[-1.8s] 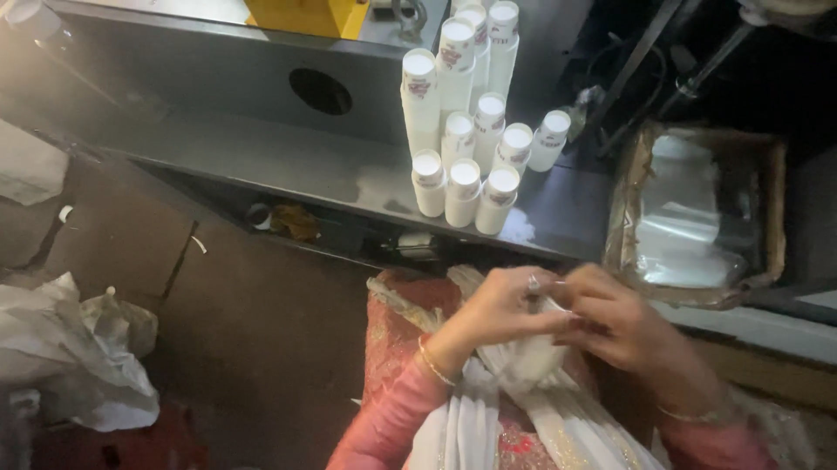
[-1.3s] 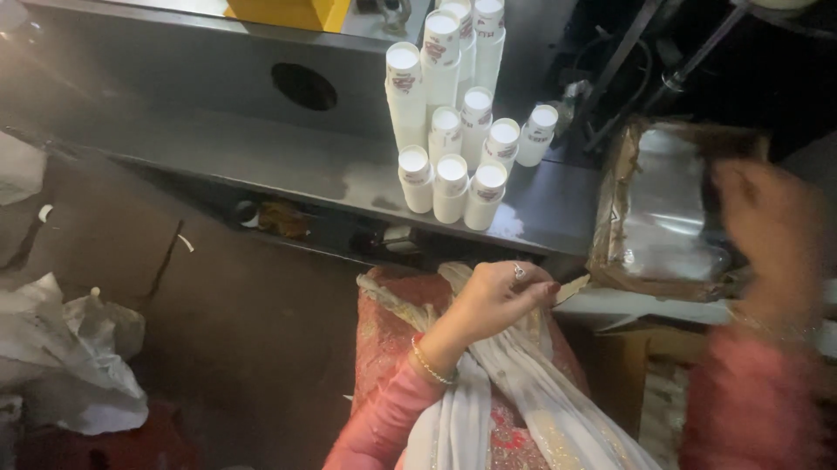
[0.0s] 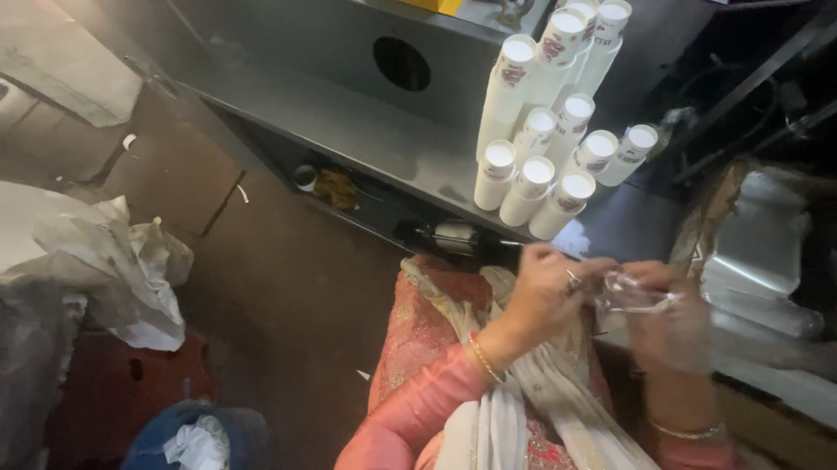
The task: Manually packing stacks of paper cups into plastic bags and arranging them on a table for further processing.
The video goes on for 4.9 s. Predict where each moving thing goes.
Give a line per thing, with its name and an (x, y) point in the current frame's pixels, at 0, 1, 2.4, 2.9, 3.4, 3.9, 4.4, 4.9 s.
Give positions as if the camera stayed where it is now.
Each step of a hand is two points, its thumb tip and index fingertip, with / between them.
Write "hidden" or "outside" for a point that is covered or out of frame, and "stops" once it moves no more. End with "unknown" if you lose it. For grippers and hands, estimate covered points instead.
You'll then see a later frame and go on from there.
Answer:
short stack of paper cups: (562, 206) (575, 205) (757, 443) hidden hidden hidden hidden hidden
short stack of paper cups: (590, 157) (590, 157) (590, 157) (590, 157) (590, 157) (577, 184) (562, 209) (562, 209)
clear plastic bag: (634, 300) (625, 188) (757, 443) hidden hidden hidden hidden hidden
clear plastic bag: hidden hidden hidden (725, 244) (623, 303) (565, 336) (583, 313) (576, 321)
left hand: (590, 288)/(612, 263) (546, 205)/(554, 204) (560, 271)/(563, 275) (543, 270)/(541, 274) (603, 286)/(606, 272) (568, 296)/(567, 299) (562, 285)/(580, 263) (568, 275)/(573, 293)
right hand: (643, 293)/(631, 281) (624, 181)/(622, 175) (781, 341)/(772, 329) (735, 232)/(739, 226) (641, 301)/(642, 300) (584, 176)/(607, 154) (580, 309)/(569, 269) (586, 302)/(592, 299)

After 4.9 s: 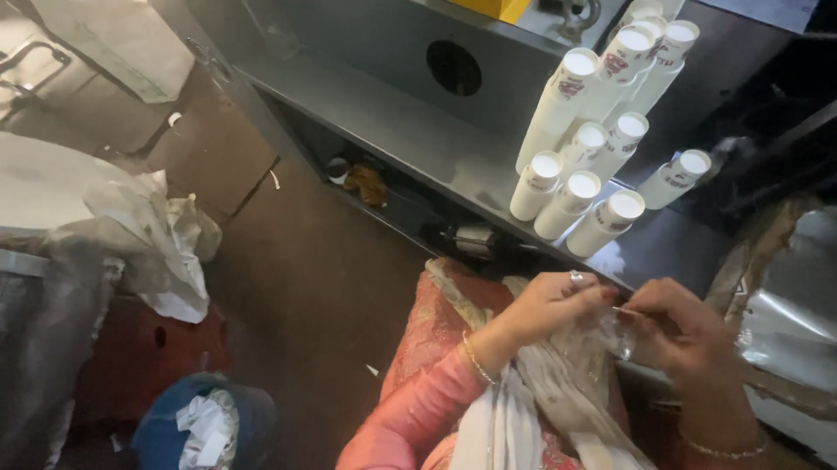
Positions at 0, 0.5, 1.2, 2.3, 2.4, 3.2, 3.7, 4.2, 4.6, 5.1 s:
short stack of paper cups: (605, 223) (605, 223) (586, 305) hidden hidden hidden hidden hidden hidden hidden
short stack of paper cups: (619, 145) (619, 145) (619, 145) (619, 145) (619, 145) (619, 145) (611, 152) (594, 225) stops
clear plastic bag: (604, 337) (653, 282) (573, 327) hidden hidden hidden hidden hidden hidden hidden
clear plastic bag: hidden hidden hidden hidden hidden (665, 322) (571, 347) (578, 354) (579, 337) (597, 357)
left hand: (600, 290)/(603, 309) (603, 253)/(608, 254) (577, 253)/(578, 248) (622, 264)/(616, 258) (616, 247)/(610, 244) (634, 276)/(641, 270) (585, 297)/(567, 301) (591, 319)/(598, 310) (587, 298)/(598, 277) (605, 343)/(602, 333)
right hand: (617, 319)/(622, 316) (648, 231)/(644, 236) (611, 255)/(610, 248) outside/(833, 291) (813, 252)/(814, 245) (679, 318)/(682, 313) (605, 152)/(624, 128) (615, 229)/(627, 204) (619, 308)/(618, 309) (597, 288)/(601, 288)

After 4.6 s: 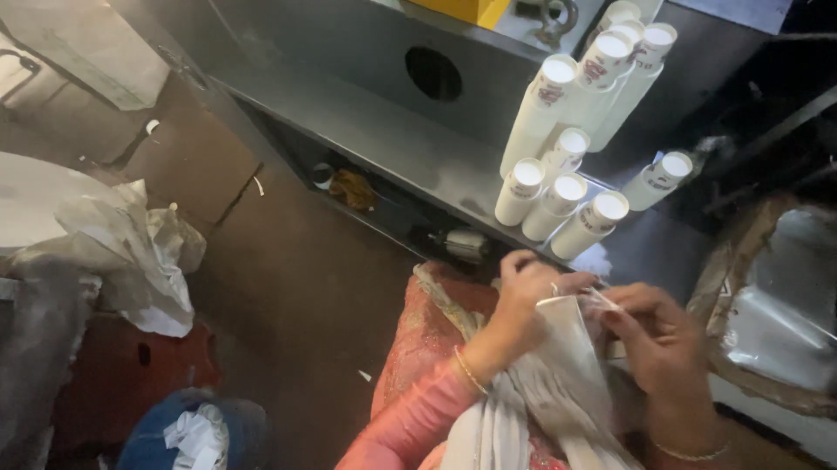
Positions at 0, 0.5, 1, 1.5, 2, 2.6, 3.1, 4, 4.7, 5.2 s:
short stack of paper cups: (590, 225) (590, 225) (600, 220) (583, 358) (572, 383) hidden hidden hidden hidden hidden
short stack of paper cups: (565, 151) (565, 151) (565, 151) (565, 151) (565, 151) (565, 151) (565, 151) (565, 151) (581, 226) (588, 218)
clear plastic bag: (573, 339) (591, 359) (652, 226) (582, 358) (572, 383) hidden hidden hidden hidden hidden
clear plastic bag: hidden hidden hidden hidden hidden hidden (794, 260) (564, 340) (556, 342) (566, 336)
left hand: (581, 299)/(593, 278) (600, 345)/(597, 335) (569, 222)/(572, 217) (571, 247)/(573, 242) (608, 369)/(611, 342) (594, 301)/(598, 292) (582, 291)/(586, 286) (546, 265)/(541, 281) (560, 297)/(560, 293) (580, 290)/(589, 268)
right hand: (613, 310)/(613, 310) (592, 289)/(596, 289) (615, 205)/(619, 195) (596, 273)/(600, 264) (620, 379)/(625, 373) (826, 304)/(820, 296) (780, 247)/(783, 245) (596, 173)/(609, 154) (602, 222)/(615, 203) (580, 314)/(579, 285)

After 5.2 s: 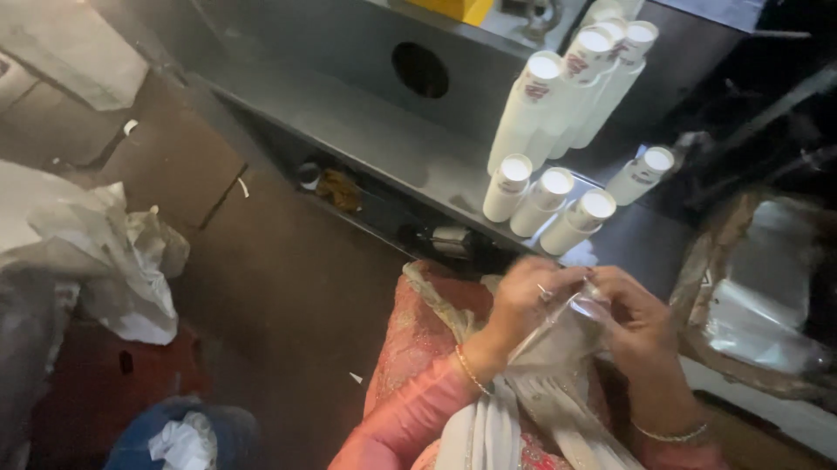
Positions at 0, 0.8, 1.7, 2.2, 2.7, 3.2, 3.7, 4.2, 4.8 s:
short stack of paper cups: (578, 222) (578, 222) (586, 360) (657, 369) hidden hidden hidden hidden hidden
clear plastic bag: (565, 337) (631, 271) (586, 360) (657, 369) hidden hidden hidden hidden hidden
tall stack of paper cups: (575, 86) (575, 86) (575, 86) (575, 86) (575, 86) (571, 97) (597, 116) (652, 189) (631, 219)
left hand: (578, 290)/(588, 268) (581, 247)/(585, 245) (586, 265)/(596, 259) (634, 337)/(642, 313) (596, 248)/(591, 247) (580, 261)/(575, 261) (582, 260)/(577, 258) (617, 252)/(598, 211) (604, 273)/(598, 237)
right hand: (579, 314)/(577, 286) (631, 228)/(633, 233) (607, 294)/(612, 283) (685, 396)/(695, 372) unknown

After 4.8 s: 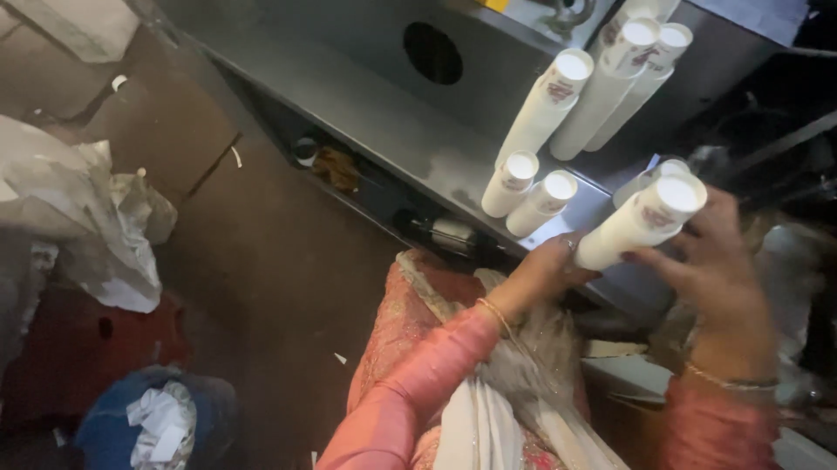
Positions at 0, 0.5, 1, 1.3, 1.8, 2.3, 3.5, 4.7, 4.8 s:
tall stack of paper cups: (638, 225) (612, 213) (626, 210) (624, 198) (596, 154) stops
short stack of paper cups: (654, 179) (654, 179) (654, 179) (653, 185) (652, 194) (632, 240) (606, 212) (586, 186) (586, 186)
left hand: (600, 276)/(596, 239) (556, 252)/(546, 253) (573, 240)/(566, 258) (578, 232)/(582, 252) (599, 245)/(579, 251) (608, 277)/(599, 245) (595, 230)/(595, 257) (518, 157)/(511, 125) (518, 161)/(512, 132)
right hand: (640, 260)/(677, 188) (587, 235)/(598, 204) (589, 236)/(601, 208) (601, 226)/(623, 190) (663, 191)/(714, 155) (626, 270)/(646, 215) (617, 222)/(655, 190) (587, 255)/(627, 241) (586, 255)/(628, 240)

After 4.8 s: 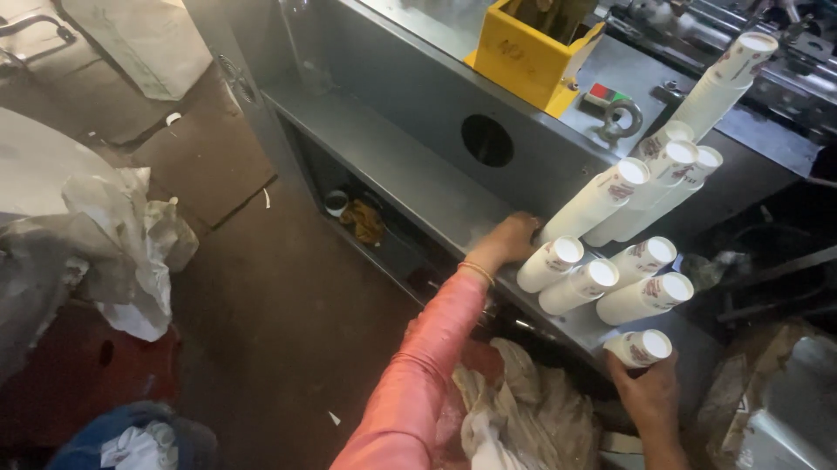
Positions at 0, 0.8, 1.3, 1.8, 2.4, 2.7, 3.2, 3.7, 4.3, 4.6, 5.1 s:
tall stack of paper cups: (591, 204) (545, 270) (658, 342) (653, 305) (663, 302) (624, 276) stops
small stack of paper cups: (637, 349) (719, 331) hidden hidden hidden hidden hidden hidden hidden hidden hidden
short stack of paper cups: hidden hidden hidden hidden hidden (718, 321) (610, 315) (610, 312) (603, 308) stops
small stack of paper cups: hidden hidden hidden hidden hidden hidden hidden hidden (639, 289) (672, 341) (666, 334)
left hand: (546, 250)/(542, 223) (503, 321)/(501, 286) (571, 369)/(568, 348) (571, 333)/(562, 332) (592, 323)/(587, 342) (613, 331)/(603, 336) (554, 342)/(551, 339) (576, 322)/(569, 335) (583, 315)/(577, 333) (578, 335)/(565, 337) (562, 352)/(559, 351)
right hand: (609, 352)/(650, 343) (651, 339)/(674, 315) (632, 368)/(642, 328) (610, 319)/(640, 298) (610, 317)/(640, 297) (674, 328)/(702, 315) (572, 340)/(587, 319) (611, 330)/(631, 301) (619, 302)/(650, 285) (655, 349)/(682, 336) (791, 400)/(805, 392)

